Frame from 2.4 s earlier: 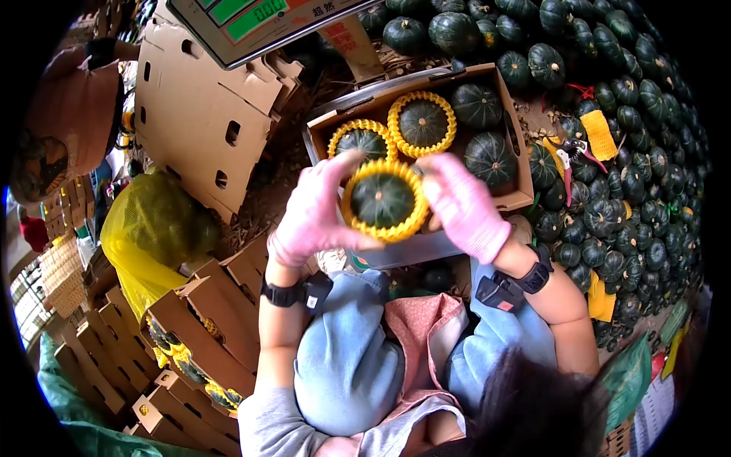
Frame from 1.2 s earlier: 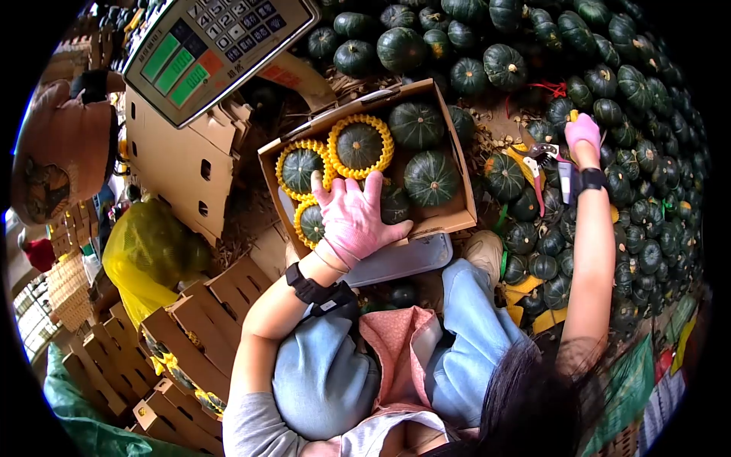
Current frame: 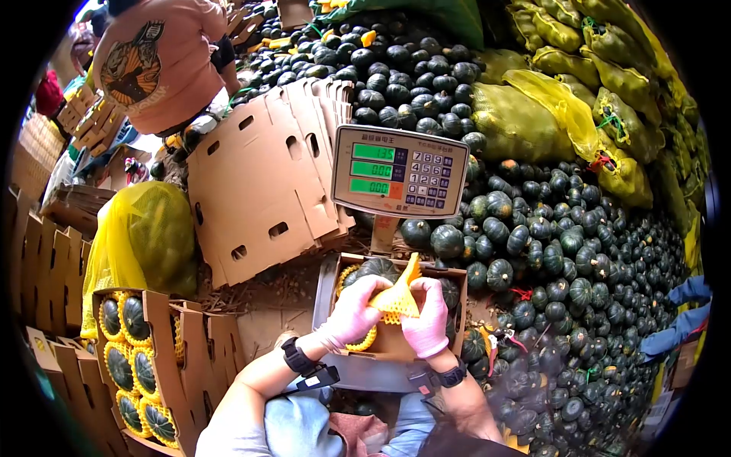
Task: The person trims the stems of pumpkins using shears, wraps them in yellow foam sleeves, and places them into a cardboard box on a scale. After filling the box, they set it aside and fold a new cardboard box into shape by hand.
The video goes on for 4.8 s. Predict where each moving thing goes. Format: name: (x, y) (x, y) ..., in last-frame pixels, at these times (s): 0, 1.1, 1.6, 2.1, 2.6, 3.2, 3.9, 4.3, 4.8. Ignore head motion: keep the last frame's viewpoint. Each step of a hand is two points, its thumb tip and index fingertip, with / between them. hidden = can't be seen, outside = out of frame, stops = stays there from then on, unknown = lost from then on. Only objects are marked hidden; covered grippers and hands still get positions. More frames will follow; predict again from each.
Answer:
green pumpkin: (377, 274) (377, 274) (377, 274) (377, 274) (404, 294) (402, 289) (414, 299) (401, 337) (390, 327)
yellow foam net sleeve: (399, 295) (410, 317) (394, 343) (380, 329) (404, 289) (402, 286) (405, 297) (392, 336) (381, 321)
left hand: (388, 304)/(389, 290) (402, 323)/(400, 311) (379, 359)/(385, 346) (363, 297)/(376, 306) (387, 273)/(388, 270) (383, 262)/(380, 254) (395, 302)/(400, 278) (367, 334)/(369, 289) (366, 338)/(366, 300)
right hand: (403, 299)/(413, 286) (417, 298)/(408, 299) (408, 329)/(409, 323) (421, 316)/(402, 319) (423, 280)/(423, 277) (428, 274)/(431, 271) (405, 318)/(433, 279) (397, 355)/(402, 314) (381, 341)/(399, 302)

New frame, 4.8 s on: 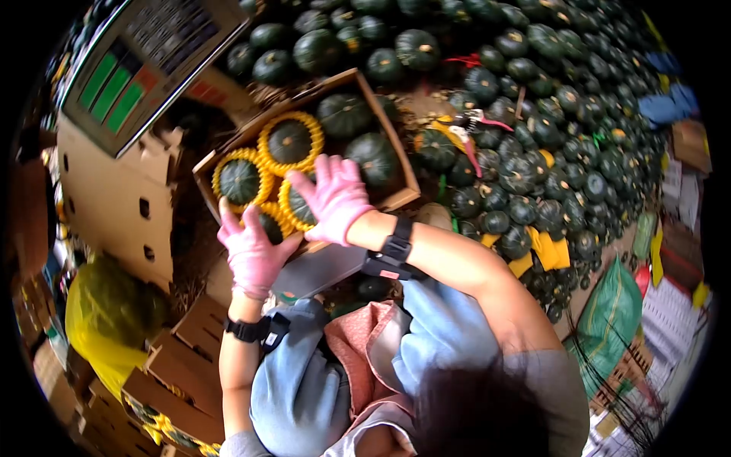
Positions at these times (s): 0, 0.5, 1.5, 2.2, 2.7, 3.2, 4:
green pumpkin: (372, 159) (371, 162) (323, 158) (268, 147) stops
yellow foam net sleeve: (297, 201) (330, 207) stops
yellow foam net sleeve: (447, 134) (435, 135) (400, 138) (314, 157) (316, 203) (335, 217) (243, 175)
left hand: (292, 235)/(254, 200) (362, 190)/(362, 145) (328, 174)/(310, 126) (301, 173)/(297, 159) (294, 212)/(299, 189) (327, 238)/(310, 224) (200, 201)/(232, 168)
right hand: (311, 226)/(295, 167) (443, 123)/(430, 113) (404, 149)/(402, 133) (319, 167)/(331, 141) (342, 185)/(316, 173) (325, 195)/(338, 183) (263, 151)/(247, 140)

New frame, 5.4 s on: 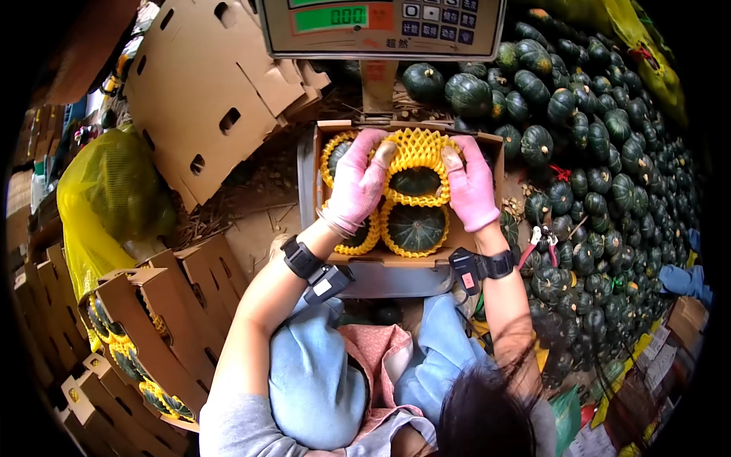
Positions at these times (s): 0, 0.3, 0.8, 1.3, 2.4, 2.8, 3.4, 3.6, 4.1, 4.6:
green pumpkin: (416, 174) (420, 172) (420, 177) (502, 211) (462, 226) stops
green pumpkin: (473, 166) (473, 166) (473, 166) (473, 166) (469, 163) (399, 151) stops
yellow foam net sleeve: (417, 163) (422, 167) (424, 172) (498, 207) (456, 222) stops
yellow foam net sleeve: hidden hidden hidden hidden (539, 346) (530, 337) (559, 310) (486, 246) (388, 200) (369, 180)
yellow foam net sleeve: hidden hidden hidden hidden (562, 355) (570, 334) (582, 291) (588, 284) stops
left hand: (388, 143)/(389, 138) (396, 128)/(397, 132) (415, 171)/(423, 143) (450, 210)/(454, 177) (484, 191)/(486, 143) (401, 175)/(417, 147) (454, 301)/(446, 281) (470, 300)/(463, 262) (385, 242)/(401, 229) (376, 226)/(359, 209)
right hand: (443, 147)/(447, 140) (452, 134)/(449, 137) (450, 182)/(447, 159) (469, 226)/(527, 182) (536, 342)/(540, 343) (529, 335)/(529, 336) (550, 320)/(555, 309) (493, 284)/(496, 244) (402, 218)/(414, 160) (382, 211)/(393, 153)

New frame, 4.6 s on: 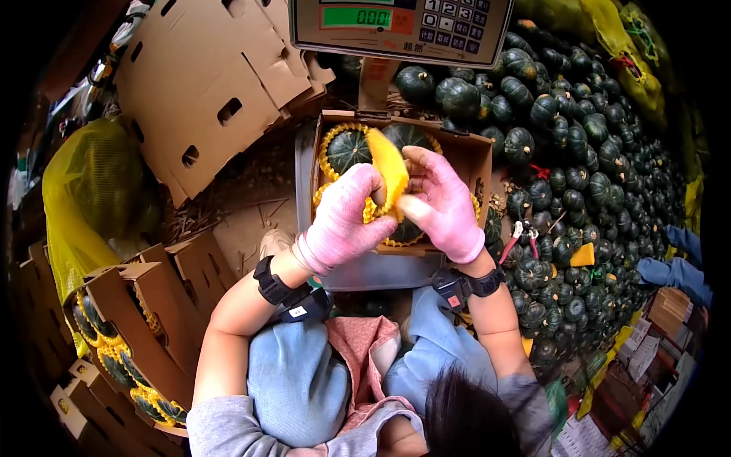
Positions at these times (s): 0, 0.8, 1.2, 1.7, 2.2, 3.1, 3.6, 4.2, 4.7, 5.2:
green pumpkin in yellow foam sleeve: (323, 199) (323, 199) (323, 199) (323, 199) (323, 199) (323, 199) (323, 199) (355, 227) (197, 431) (164, 407)
green pumpkin: (403, 230) (403, 230) (403, 230) (403, 230) (403, 230) (403, 230) (403, 230) (424, 225) (176, 416) (135, 350)
green pumpkin: (471, 209) (471, 209) (471, 209) (471, 209) (471, 209) (471, 209) (471, 209) (474, 259) outside (109, 288)
green pumpkin: (405, 144) (405, 144) (405, 144) (405, 144) (415, 163) (490, 173) (460, 166) (489, 182) (53, 336) (73, 353)
yellow foam net sleeve: (402, 240) (402, 240) (402, 240) (402, 240) (402, 240) (402, 240) (402, 240) (415, 263) (185, 435) (138, 362)
yellow foam net sleeve: (474, 207) (474, 207) (474, 207) (474, 207) (474, 207) (474, 207) (474, 207) (473, 268) outside (112, 293)
yellow foam net sleeve: (386, 171) (416, 197) (412, 224) (409, 182) (410, 158) (474, 166) (444, 162) (489, 170) (56, 266) (76, 349)
open cardboard box of pumpkins: (402, 183) (402, 183) (402, 183) (402, 183) (402, 183) (402, 183) (402, 183) (418, 190) (146, 382) (130, 375)
left hand: (390, 215)/(378, 197) (391, 197)/(397, 189) (396, 245)/(399, 227) (384, 171)/(386, 168) (391, 127)/(390, 127) (452, 178)/(460, 148) (432, 175)/(438, 141) (328, 199)/(324, 194) outside (156, 427)/(152, 420)
right hand: (400, 200)/(408, 148) (435, 203)/(430, 178) (404, 214)/(406, 198) (442, 161)/(431, 151) (442, 133)/(441, 132) (458, 179)/(512, 152) (442, 181)/(459, 141) (492, 251)/(489, 220) outside/(172, 454) (93, 385)/(84, 328)

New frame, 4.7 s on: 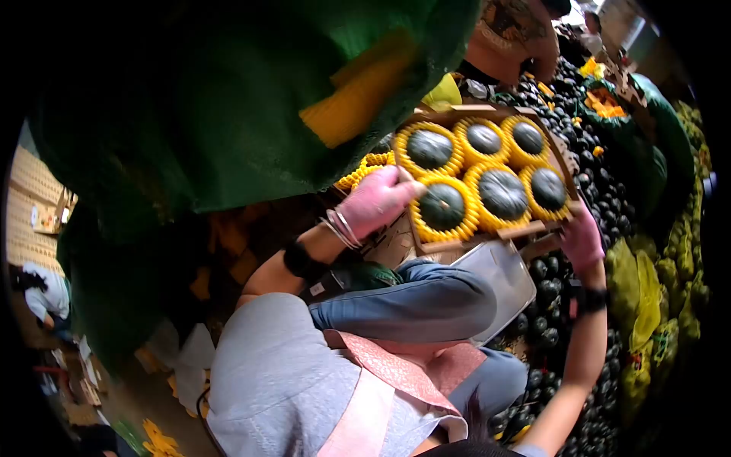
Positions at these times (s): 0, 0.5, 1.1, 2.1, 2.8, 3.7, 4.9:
green pumpkin in yellow foam sleeve: (441, 207) (356, 176) (371, 173) stops
green pumpkin: (501, 194) (410, 156) (418, 153) stops
green pumpkin: (547, 189) (446, 144) (459, 141) stops
green pumpkin: (527, 138) (438, 106) stops
yellow foam net sleeve: (499, 198) (407, 159) (418, 153) stops
yellow foam net sleeve: (545, 192) (444, 146) (458, 142) stops
yellow foam net sleeve: (524, 142) (435, 109) stops
open cardboard box of pumpkins: (484, 176) (401, 149) stops
die-cut cardboard box blank: (499, 168) (499, 168) (499, 168) (497, 162) (506, 153) (617, 205) (569, 256)
left hand: (421, 187)/(416, 192) (333, 160)/(332, 157) (492, 232)/(508, 205) (491, 220)/(512, 203) (505, 199)/(523, 181) (546, 176)/(573, 176) (554, 198)/(537, 193)
right hand: (569, 205)/(563, 196) (517, 151)/(506, 147) outside/(580, 451) (483, 395)/(485, 395) (467, 417)/(468, 417) (620, 319)/(620, 308) (593, 327)/(590, 338)

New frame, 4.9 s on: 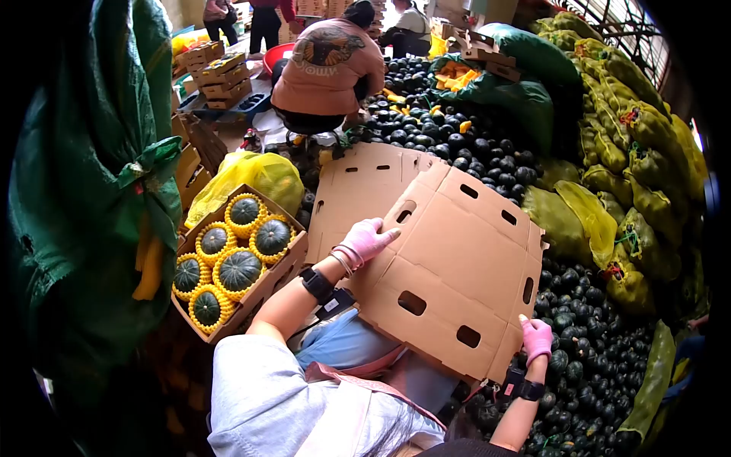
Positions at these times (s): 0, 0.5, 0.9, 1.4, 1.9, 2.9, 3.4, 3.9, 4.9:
die-cut cardboard box blank: (451, 268) (461, 276) (467, 291) (479, 307) (487, 300) (456, 335) (456, 334) (478, 353) (440, 267)
left hand: (397, 230)/(381, 232) (394, 232)/(390, 226) (386, 293)/(404, 253) (363, 272)/(361, 267) (371, 302)/(375, 290) (398, 281)/(403, 279) (398, 290)/(407, 277) (419, 299)/(437, 275) (380, 223)/(367, 214)
right hand: (520, 315)/(524, 323) (516, 333)/(523, 330) (471, 359)/(498, 328) (494, 375)/(496, 374) (455, 367)/(475, 364) (479, 364)/(493, 350) (468, 373)/(473, 357) (496, 408)/(497, 406) (501, 311)/(500, 323)

